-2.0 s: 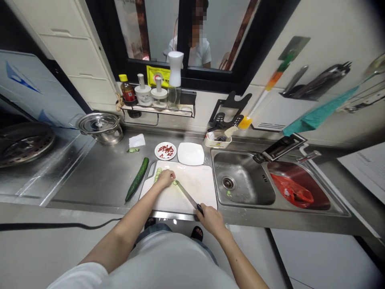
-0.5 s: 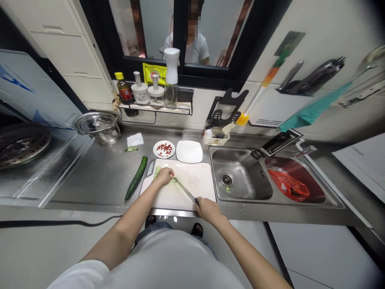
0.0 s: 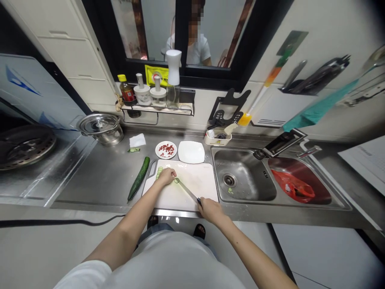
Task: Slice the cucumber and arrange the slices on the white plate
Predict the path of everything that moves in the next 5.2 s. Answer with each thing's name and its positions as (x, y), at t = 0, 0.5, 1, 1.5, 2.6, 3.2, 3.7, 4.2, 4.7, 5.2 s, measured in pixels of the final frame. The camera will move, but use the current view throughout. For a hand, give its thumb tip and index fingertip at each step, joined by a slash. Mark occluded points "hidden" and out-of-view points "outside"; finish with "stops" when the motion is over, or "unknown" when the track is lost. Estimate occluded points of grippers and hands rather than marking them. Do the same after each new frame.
black-handled kitchen knife: (191, 193) (192, 195) (190, 193) (191, 195) (193, 200) (196, 203) (199, 197) (209, 188) (209, 184) (210, 181)
thin cucumber slice: (177, 181) (177, 181) (177, 180) (177, 181) (176, 181) (178, 181) (160, 185) stops
left hand: (174, 178)/(175, 176) (174, 178)/(175, 176) (173, 178)/(175, 176) (174, 178)/(175, 176) (173, 177)/(175, 177) (175, 179)/(176, 179) (159, 184)/(159, 183) (154, 184)/(155, 183) (155, 183)/(157, 183) (168, 173)/(169, 171)
right hand: (200, 204)/(201, 204) (202, 207)/(204, 208) (200, 205)/(201, 205) (201, 206)/(202, 207) (202, 210)/(204, 210) (204, 213)/(205, 213) (205, 206)/(206, 206) (210, 190)/(211, 194) (211, 191)/(213, 192) (211, 190)/(216, 192)

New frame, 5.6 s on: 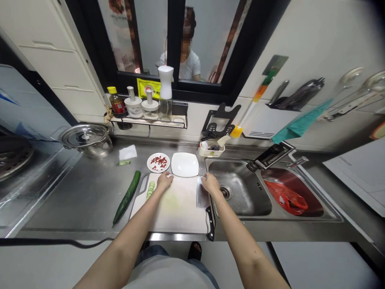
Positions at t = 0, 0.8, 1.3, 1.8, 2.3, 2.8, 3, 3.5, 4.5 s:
empty square white plate: (185, 165) (185, 164) (187, 165) (182, 180) (177, 195) (176, 196) stops
left hand: (171, 176)/(169, 174) (174, 174)/(175, 175) (175, 173)/(175, 173) (170, 191)/(167, 192) (164, 206)/(160, 207) (164, 208)/(159, 209) (164, 208)/(159, 209) (156, 210)/(155, 212) (147, 206)/(145, 207)
right hand: (203, 178)/(204, 176) (197, 173)/(198, 173) (199, 174)/(200, 176) (196, 191)/(198, 194) (192, 205)/(193, 208) (191, 207)/(192, 210) (191, 207)/(192, 210) (191, 207)/(192, 211) (194, 208)/(193, 214)

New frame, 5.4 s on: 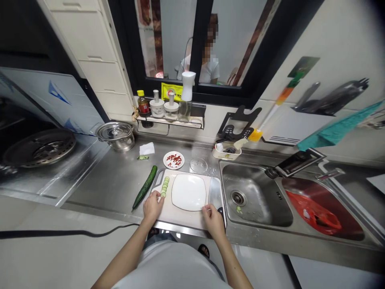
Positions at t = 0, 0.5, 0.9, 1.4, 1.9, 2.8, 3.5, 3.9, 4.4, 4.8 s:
thin cucumber slice: (163, 196) (167, 193) (186, 194) (190, 192) (191, 190) (190, 186) (188, 184) stops
left hand: (162, 197)/(160, 197) (169, 192)/(165, 193) (185, 194)/(181, 192) (188, 189)/(184, 189) (190, 186)/(188, 183) (192, 187)/(187, 180) (188, 185)/(186, 179) (186, 184)/(187, 179) (185, 183)/(187, 181) (186, 183)/(187, 182)
right hand: (205, 207)/(204, 212) (203, 206)/(202, 209) (192, 193)/(190, 190) (193, 190)/(192, 192) (193, 190)/(192, 192) (192, 190)/(192, 192) (191, 187)/(188, 189) (192, 185)/(190, 188) (191, 187)/(189, 186) (190, 189)/(189, 188)

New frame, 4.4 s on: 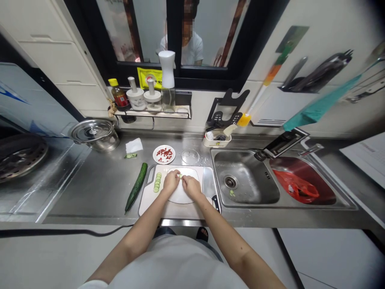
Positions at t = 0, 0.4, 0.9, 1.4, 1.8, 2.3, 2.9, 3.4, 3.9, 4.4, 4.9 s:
left hand: (178, 177)/(180, 174) (179, 176)/(180, 175) (179, 173)/(181, 172) (179, 173)/(181, 171) (179, 172)/(181, 171) (179, 172)/(181, 170) (179, 172)/(181, 170) (179, 172)/(181, 170) (180, 172)/(181, 171) (180, 176)/(181, 174) (160, 188)/(161, 185)

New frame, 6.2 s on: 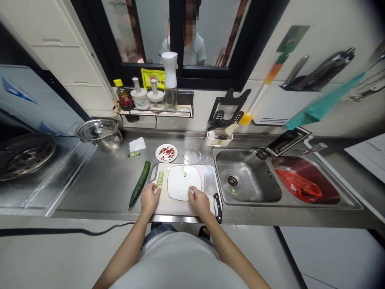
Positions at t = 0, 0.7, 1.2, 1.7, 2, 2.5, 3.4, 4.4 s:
thin cucumber slice: (158, 188) (176, 180) (181, 177) (182, 176) (183, 175) (183, 175) (185, 179) (184, 174)
left hand: (159, 188)/(157, 187) (175, 180)/(172, 177) (178, 174)/(178, 174) (182, 175)/(180, 168) (183, 176)/(179, 167) (185, 178)/(181, 169) (183, 179)/(180, 178) (181, 173)/(181, 173)
right hand: (191, 191)/(190, 187) (182, 179)/(181, 175) (185, 175)/(184, 177) (186, 177)/(185, 178) (187, 177)/(186, 179) (186, 179)/(186, 182) (188, 178)/(187, 179) (189, 170)/(186, 171)

